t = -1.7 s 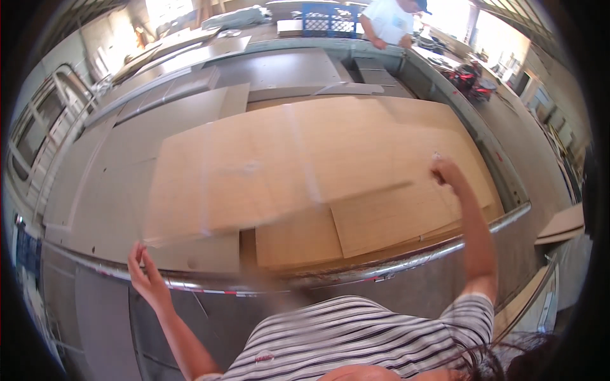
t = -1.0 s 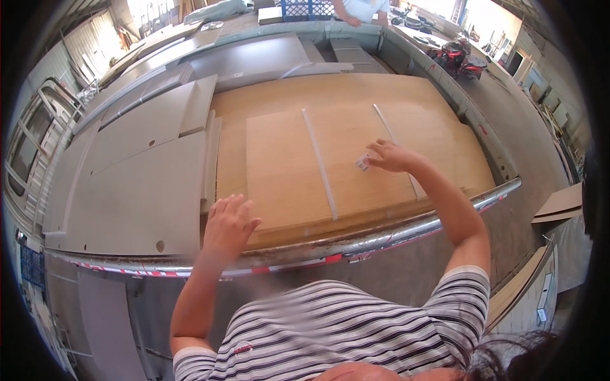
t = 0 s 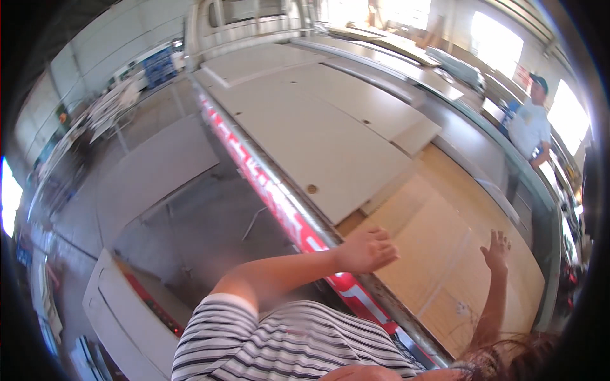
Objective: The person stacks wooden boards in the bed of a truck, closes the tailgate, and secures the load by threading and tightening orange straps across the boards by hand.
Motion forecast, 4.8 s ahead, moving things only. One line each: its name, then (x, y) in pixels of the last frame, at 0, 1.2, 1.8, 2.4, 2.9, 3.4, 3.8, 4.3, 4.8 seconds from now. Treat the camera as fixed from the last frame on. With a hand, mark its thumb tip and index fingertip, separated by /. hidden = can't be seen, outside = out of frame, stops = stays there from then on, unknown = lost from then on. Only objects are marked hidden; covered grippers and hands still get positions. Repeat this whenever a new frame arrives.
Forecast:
strapped bundle of beige door panels: (246, 65) (246, 65) (246, 65) (240, 71) (240, 66) (244, 67) (242, 70) (232, 70) (237, 73)
left hand: (394, 258)/(390, 255) (199, 240)/(199, 226) (195, 184)/(196, 181) (201, 135)/(203, 129) (196, 113)/(197, 108) (209, 123)/(212, 121) (213, 121)/(217, 118) (208, 87)/(208, 82) (228, 79)/(229, 76)
right hand: (483, 246)/(492, 231) (209, 173)/(212, 161) (223, 98)/(227, 86) (236, 88)/(237, 81) (237, 84)/(241, 80) (243, 81)/(246, 79) (238, 84)/(239, 81) (227, 89)/(227, 86) (227, 90)/(229, 86)

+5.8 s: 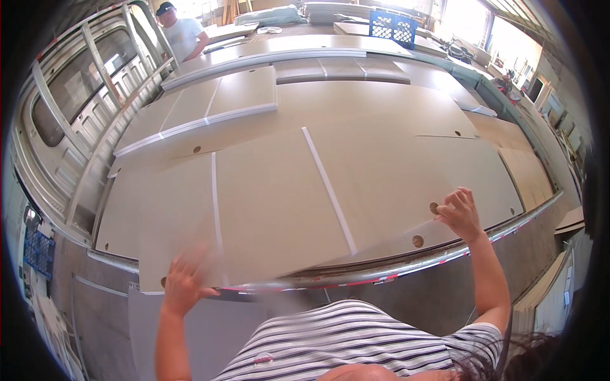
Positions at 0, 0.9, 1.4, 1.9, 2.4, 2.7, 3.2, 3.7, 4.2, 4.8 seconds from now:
strapped bundle of beige door panels: (276, 198) (416, 138) (384, 101) (370, 93) (350, 90) (319, 106) stops
metal cart topped with a large gray board: (205, 333) (205, 333) (205, 333) (205, 333) (205, 333) (205, 333) (205, 333) (175, 378) outside (145, 373)
left hand: (222, 292)/(212, 260) (395, 191)/(401, 171) (349, 130)/(350, 116) (337, 124)/(331, 108) (282, 332)/(266, 325) (303, 361)/(293, 356) outside outside outside outside
right hand: (436, 219)/(443, 212) (471, 173)/(477, 157) (429, 131)/(438, 116) (417, 119)/(422, 105) (416, 114)/(422, 105) (337, 130)/(331, 109) (279, 328)/(272, 313) (247, 329)/(234, 304) (219, 327)/(202, 305) (230, 348)/(226, 342)

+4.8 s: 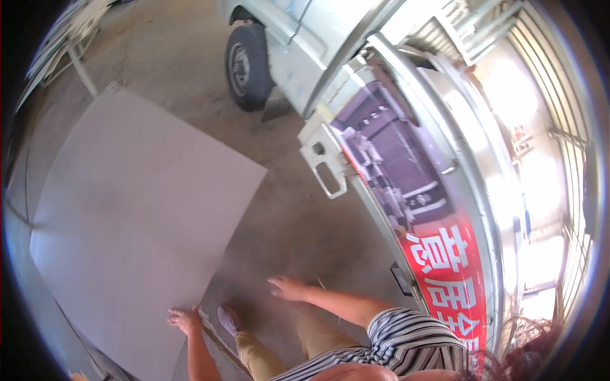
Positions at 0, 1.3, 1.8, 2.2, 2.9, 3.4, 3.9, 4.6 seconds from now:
strapped bundle of beige door panels: (459, 107) (459, 107) (459, 107) (459, 107) (469, 126) (473, 127) (482, 133) (490, 132)
metal cart topped with a large gray board: (133, 219) outside stops
left hand: (198, 308)/(169, 309) (330, 289)/(326, 274) (484, 222)/(486, 208) (488, 226)/(491, 214) (489, 231)/(492, 219) (488, 237)/(491, 223) (489, 240)/(490, 227) (489, 245)/(491, 234)
right hand: (274, 293)/(270, 279) (510, 296)/(514, 290) (510, 251)/(518, 245) (512, 228)/(513, 225) (495, 174)/(500, 172) (499, 176)/(498, 176) (492, 162)/(496, 158) (489, 155)/(492, 154)

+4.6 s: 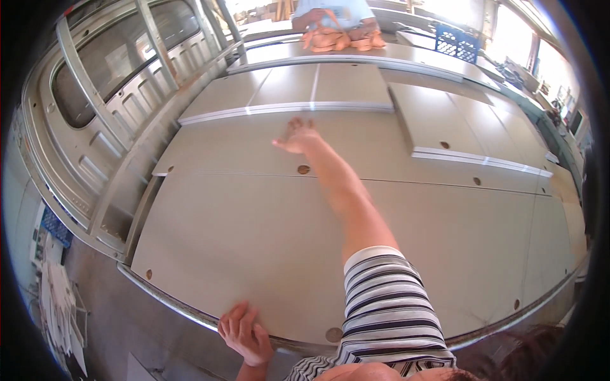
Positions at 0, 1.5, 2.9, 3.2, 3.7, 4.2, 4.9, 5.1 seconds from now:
strapped bundle of beige door panels: (477, 126) (494, 135) (497, 131) (483, 120) (491, 119) (495, 115) (503, 123) (503, 123)
left hand: (258, 326)/(255, 312) (402, 169)/(387, 151) (407, 150)/(401, 129) (416, 165)/(406, 143) (379, 305)/(368, 286) (380, 305)/(372, 288) (385, 296)/(376, 280) (389, 294)/(379, 279)
right hand: (277, 142)/(292, 121) (430, 152)/(431, 144) (490, 160)/(493, 145) (483, 145)/(485, 134) (476, 138)/(488, 130) (466, 137)/(477, 123) unknown

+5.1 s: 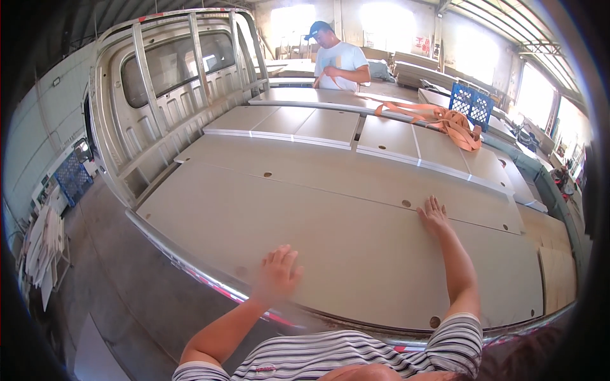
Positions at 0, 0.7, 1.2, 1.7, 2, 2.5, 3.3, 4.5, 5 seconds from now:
long orange tie-down strap: (450, 122) (450, 122) (450, 122) (450, 122) (450, 122) (450, 122) (450, 122) (138, 350) (71, 329)
left hand: (299, 268)/(294, 253) (309, 277)/(307, 263) (308, 278)/(308, 260) (232, 289)/(264, 275) outside outside (183, 228)/(178, 213) (237, 327)/(227, 323) (169, 371)/(165, 372)

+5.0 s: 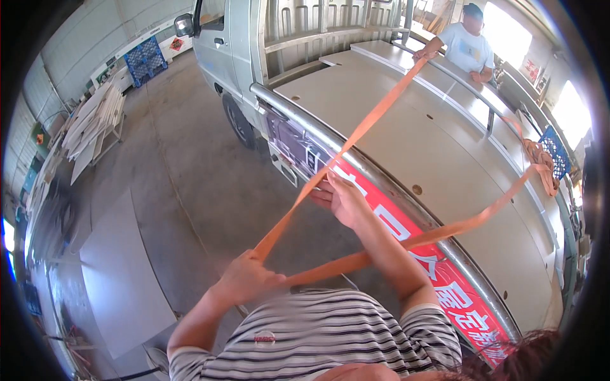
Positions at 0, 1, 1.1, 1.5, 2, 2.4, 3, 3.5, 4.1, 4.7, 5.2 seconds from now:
long orange tie-down strap: (286, 224) (306, 117) (302, 111) (302, 114) (294, 105) (288, 108) (287, 120) (288, 111) (308, 120) (296, 104) (316, 103)
left hand: (283, 283)/(267, 283) (304, 156)/(302, 159) (299, 145)/(296, 149) (300, 149)/(296, 158) (283, 153)/(276, 162) (277, 153)/(277, 156) (282, 152)/(284, 158) (291, 144)/(305, 123) (311, 141)/(323, 124) (324, 134)/(328, 108) (338, 119)/(335, 118)
right hand: (328, 173)/(316, 177) (304, 165)/(307, 163) (305, 161)/(307, 159) (349, 98)/(352, 106) (318, 124)/(317, 130) (305, 141)/(299, 141) (313, 139)/(303, 143) (304, 143)/(305, 157) (316, 162)/(312, 164) (293, 137)/(291, 148) (348, 118)/(353, 125)

